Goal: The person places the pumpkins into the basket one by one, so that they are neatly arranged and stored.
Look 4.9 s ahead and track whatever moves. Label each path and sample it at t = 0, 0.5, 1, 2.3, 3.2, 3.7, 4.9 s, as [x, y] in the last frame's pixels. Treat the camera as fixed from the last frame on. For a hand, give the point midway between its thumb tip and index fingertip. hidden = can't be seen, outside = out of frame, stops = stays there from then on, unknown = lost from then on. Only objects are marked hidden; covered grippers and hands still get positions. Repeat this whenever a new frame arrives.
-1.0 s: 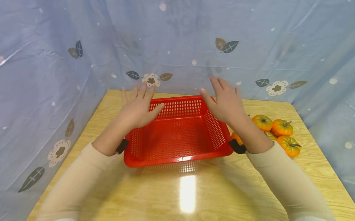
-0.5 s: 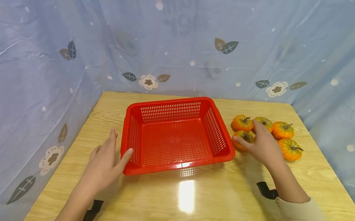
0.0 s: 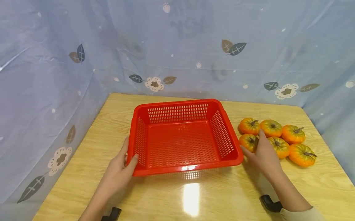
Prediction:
small orange pumpkin: [248, 142] [248, 140] [247, 107] [161, 117] [152, 129] stops
right hand: [252, 138] [251, 139] [247, 105] [161, 117] [153, 130] [153, 130] [223, 89]

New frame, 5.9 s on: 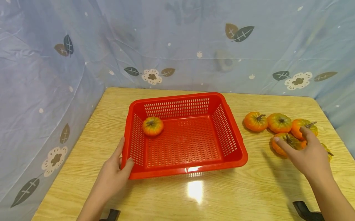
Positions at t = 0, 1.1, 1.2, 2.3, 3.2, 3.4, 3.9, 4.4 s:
small orange pumpkin: [285, 145] [284, 144] [283, 143] [279, 124] [228, 86] [212, 83] [181, 88] [168, 104]
right hand: [293, 133] [291, 142] [291, 141] [287, 122] [232, 81] [215, 79] [183, 88] [170, 105]

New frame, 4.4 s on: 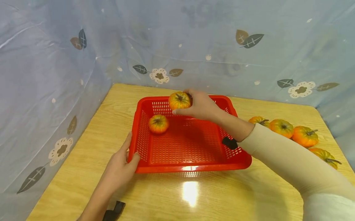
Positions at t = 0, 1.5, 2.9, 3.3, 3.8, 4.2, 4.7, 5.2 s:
small orange pumpkin: [180, 101] [179, 122] stops
small orange pumpkin: [325, 158] [325, 158] [325, 158] [325, 158] [325, 158] [325, 158] [325, 158] [313, 157]
right hand: [179, 103] [179, 124] [199, 85] [255, 80] [312, 105] [344, 134] [339, 153] [327, 158]

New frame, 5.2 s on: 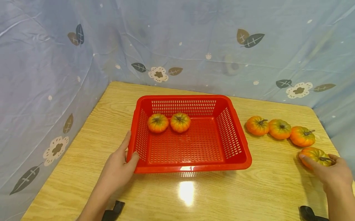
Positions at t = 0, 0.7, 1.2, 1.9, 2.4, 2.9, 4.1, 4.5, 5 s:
small orange pumpkin: [314, 159] [314, 159] [314, 156] [299, 122] [268, 104] [233, 99] [204, 114] [203, 118] [202, 121]
right hand: [324, 158] [322, 161] [323, 158] [307, 120] [273, 101] [234, 98] [203, 114] [202, 119] [202, 122]

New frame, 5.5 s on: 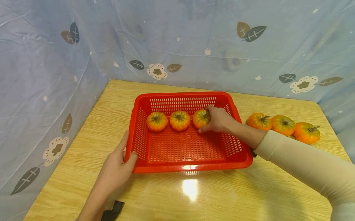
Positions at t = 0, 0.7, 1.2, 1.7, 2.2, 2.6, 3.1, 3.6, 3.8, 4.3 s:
small orange pumpkin: [259, 122] [259, 122] [259, 122] [259, 122] [259, 122] [259, 122] [259, 123] [261, 124] [264, 119] [266, 91]
right hand: [204, 120] [211, 111] [234, 97] [265, 94] [272, 110] [268, 112] [259, 121] [263, 121] [265, 117] [266, 88]

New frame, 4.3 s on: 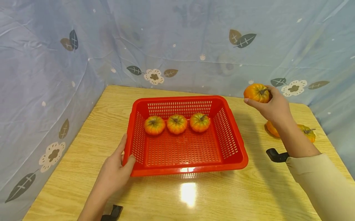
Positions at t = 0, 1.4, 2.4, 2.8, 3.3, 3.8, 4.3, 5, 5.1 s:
small orange pumpkin: [257, 94] [173, 100] [155, 147] [155, 149] stops
right hand: [258, 91] [172, 101] [154, 149] [153, 152] [153, 152] [159, 147] [175, 128] [211, 97] [223, 93]

